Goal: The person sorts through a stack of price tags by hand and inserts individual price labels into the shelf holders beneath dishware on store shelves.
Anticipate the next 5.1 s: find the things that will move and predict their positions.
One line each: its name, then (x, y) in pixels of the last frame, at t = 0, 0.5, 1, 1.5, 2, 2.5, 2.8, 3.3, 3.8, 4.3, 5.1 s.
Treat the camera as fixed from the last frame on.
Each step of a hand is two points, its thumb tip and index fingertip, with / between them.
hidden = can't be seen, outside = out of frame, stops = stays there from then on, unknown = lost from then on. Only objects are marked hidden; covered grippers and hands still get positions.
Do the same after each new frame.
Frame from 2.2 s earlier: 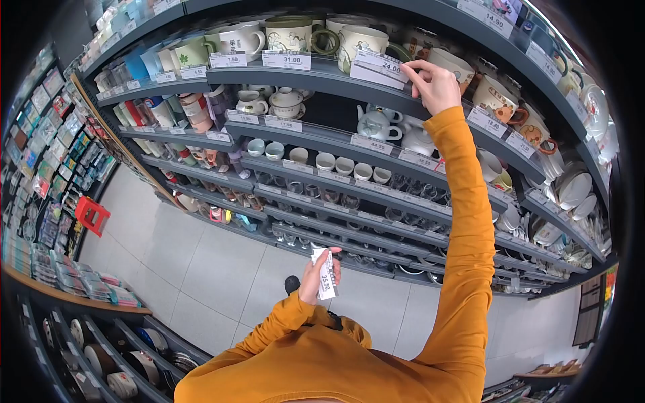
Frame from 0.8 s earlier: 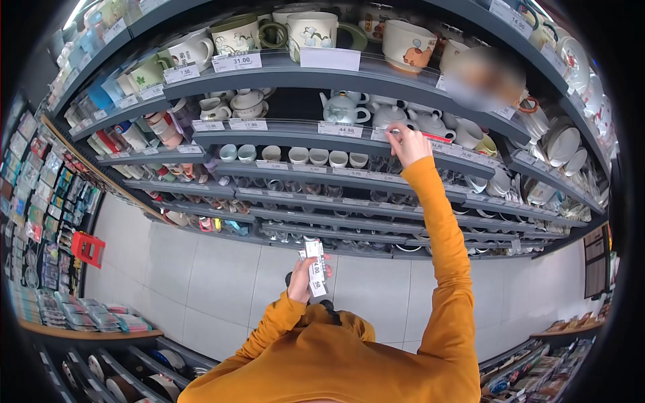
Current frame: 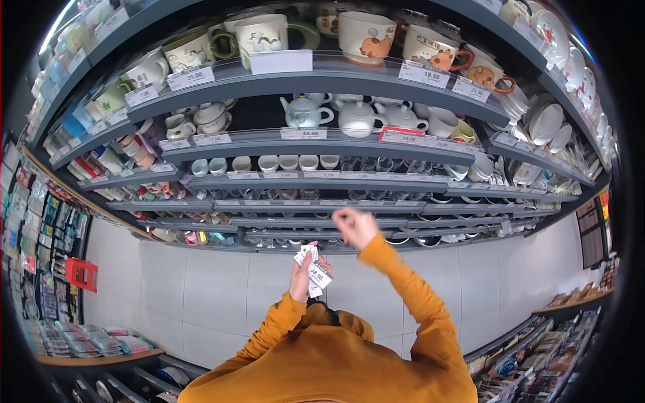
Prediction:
stack of white price tags: (312, 270) (324, 242) (347, 205) (375, 208) (422, 252) (432, 271) (438, 264) (451, 251) (439, 254) (426, 221) (420, 208)
38.50 price tag: (319, 274) (328, 247) (351, 200) hidden hidden hidden hidden hidden hidden hidden hidden
2.50 price tag: (355, 175) (355, 175) (357, 171) (379, 214) (423, 259) (430, 274) (437, 267) (452, 254) hidden hidden hidden
24.50 price tag: (439, 143) (439, 143) (439, 143) (439, 143) (439, 143) (447, 139) (464, 154) (462, 210) (440, 255) (431, 227) (423, 213)
left hand: (310, 252)/(315, 242) (324, 222)/(329, 218) (337, 180)/(348, 186) (373, 188)/(377, 187) (420, 232)/(419, 226) (427, 249)/(436, 245) (443, 253)/(432, 236) (456, 235)/(446, 223) (442, 243)/(436, 236) (437, 207)/(422, 195) (429, 194)/(418, 181)
right hand: (336, 220)/(336, 218) (359, 170)/(362, 169) (366, 172)/(367, 170) (385, 206)/(386, 212) (454, 145)/(455, 142) (464, 140)/(462, 143) (480, 166)/(477, 168) (477, 218)/(475, 221) (452, 259)/(453, 263) (441, 233)/(443, 235) (429, 224)/(429, 219)

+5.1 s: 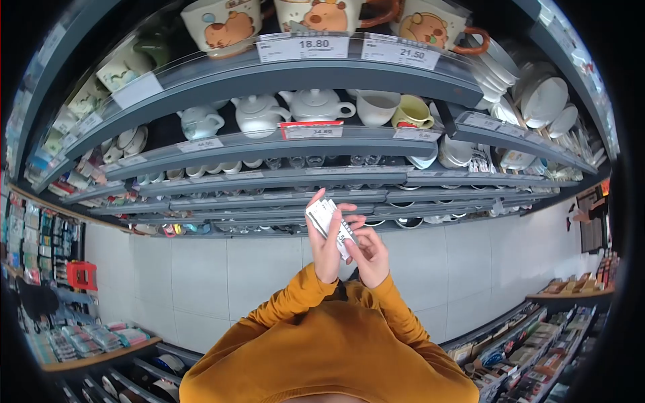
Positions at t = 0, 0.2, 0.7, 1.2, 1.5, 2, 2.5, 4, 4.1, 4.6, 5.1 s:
stack of white price tags: (331, 226) (324, 231) (331, 239) (337, 261) (329, 263) (365, 256) (453, 274) (450, 208) (450, 210) (465, 220) (499, 243)
24.50 price tag: (338, 232) (329, 237) (336, 244) (340, 266) (333, 268) hidden hidden hidden hidden hidden hidden
21.50 price tag: (400, 51) (400, 51) (400, 51) (400, 51) (405, 32) (371, 260) (450, 273) hidden hidden hidden hidden
8.80 price tag: (482, 121) (482, 121) (482, 121) (482, 121) (482, 121) (482, 121) (482, 119) (449, 222) (451, 221) (459, 227) (494, 247)
left hand: (336, 212)/(326, 191) (325, 214)/(322, 199) (324, 225)/(336, 209) (334, 243)/(351, 233) (325, 245)/(341, 235) (364, 244)/(372, 229) (455, 261)/(459, 255) (458, 200)/(456, 202) (456, 204)/(456, 206) (470, 210)/(470, 212) (503, 233)/(501, 233)
right hand: (348, 243)/(351, 236) (337, 254)/(340, 246) (346, 253)/(345, 254) (431, 59)/(430, 48) (438, 40)/(436, 40) (392, 276)/(393, 273) (508, 129)/(504, 124) (463, 215)/(460, 219) (466, 216)/(463, 220) (488, 177)/(488, 169) (550, 149)/(548, 140)

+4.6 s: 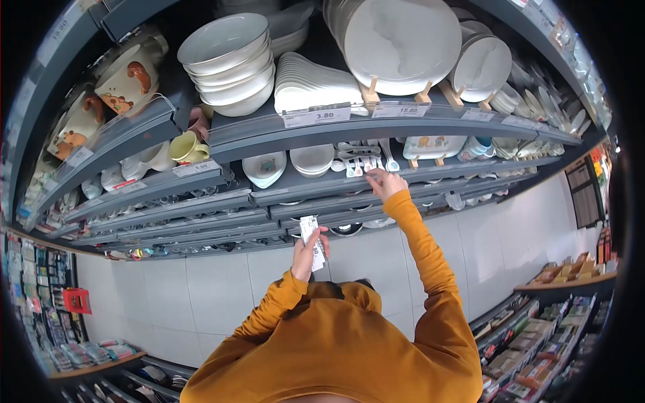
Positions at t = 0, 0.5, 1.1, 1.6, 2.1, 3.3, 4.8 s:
stack of white price tags: (311, 242) (386, 265) (405, 246) (416, 263) (450, 249) (505, 173) (530, 194)
8.80 price tag: (314, 248) (418, 274) hidden hidden hidden hidden hidden
15.80 price tag: (399, 110) (399, 110) (416, 252) (425, 267) hidden hidden hidden
16.50 price tag: hidden hidden (465, 174) (443, 174) (477, 253) hidden hidden
5.80 price tag: hidden (510, 122) (510, 122) (510, 122) (510, 122) (517, 145) (525, 198)
left hand: (316, 230)/(324, 231) (388, 252)/(393, 251) (409, 237)/(407, 229) (419, 249)/(421, 247) (452, 237)/(451, 233) (509, 169)/(506, 163) (531, 186)/(530, 185)
right hand: (367, 179)/(370, 169) (437, 118)/(433, 104) (427, 251)/(425, 252) (445, 167)/(444, 167) (465, 238)/(462, 241) (535, 153)/(532, 154) (551, 130)/(548, 128)

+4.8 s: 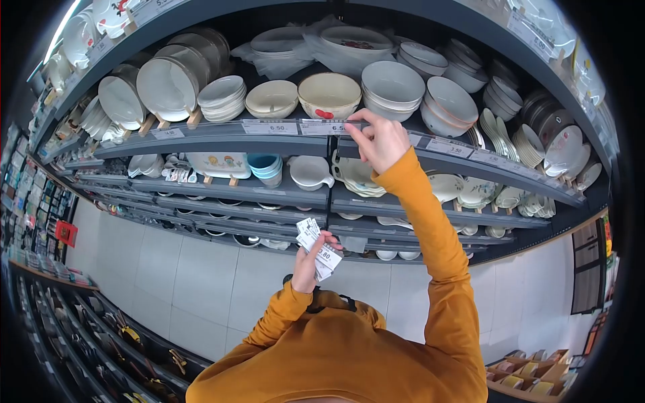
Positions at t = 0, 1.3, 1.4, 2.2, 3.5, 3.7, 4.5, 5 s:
stack of white price tags: (316, 248) (328, 263) (352, 267) (386, 270) (448, 219) (460, 216) (507, 254) (512, 262)
white price tag: hidden (368, 225) (361, 268) hidden hidden hidden hidden hidden
7.80 price tag: (448, 148) (448, 148) (448, 148) (425, 220) hidden hidden hidden hidden
4.50 price tag: hidden (528, 173) (528, 173) (528, 173) (528, 173) (528, 173) (525, 203) (504, 263)
left hand: (321, 235)/(329, 234) (345, 256)/(343, 253) (358, 256)/(357, 249) (404, 266)/(401, 261) (458, 214)/(456, 219) (470, 216)/(467, 215) (512, 245)/(505, 237) (515, 252)/(513, 247)
right hand: (349, 128)/(352, 126) (386, 233)/(382, 234) (378, 272)/(374, 271) (449, 234)/(445, 235) (476, 211)/(476, 212) (485, 215)/(482, 219) (544, 214)/(542, 214) (522, 217)/(520, 215)

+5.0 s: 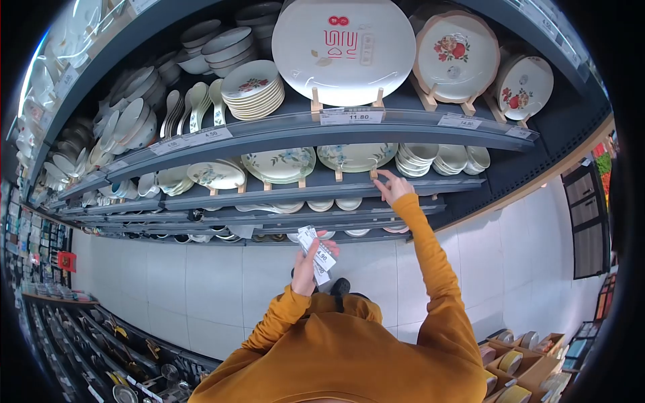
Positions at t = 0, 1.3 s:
stack of white price tags: (315, 254) (382, 228)
14.80 price tag: (459, 122) (463, 97)
left hand: (316, 238)/(324, 231) (392, 213)/(399, 214)
right hand: (376, 181)/(379, 178) (489, 113)/(487, 112)

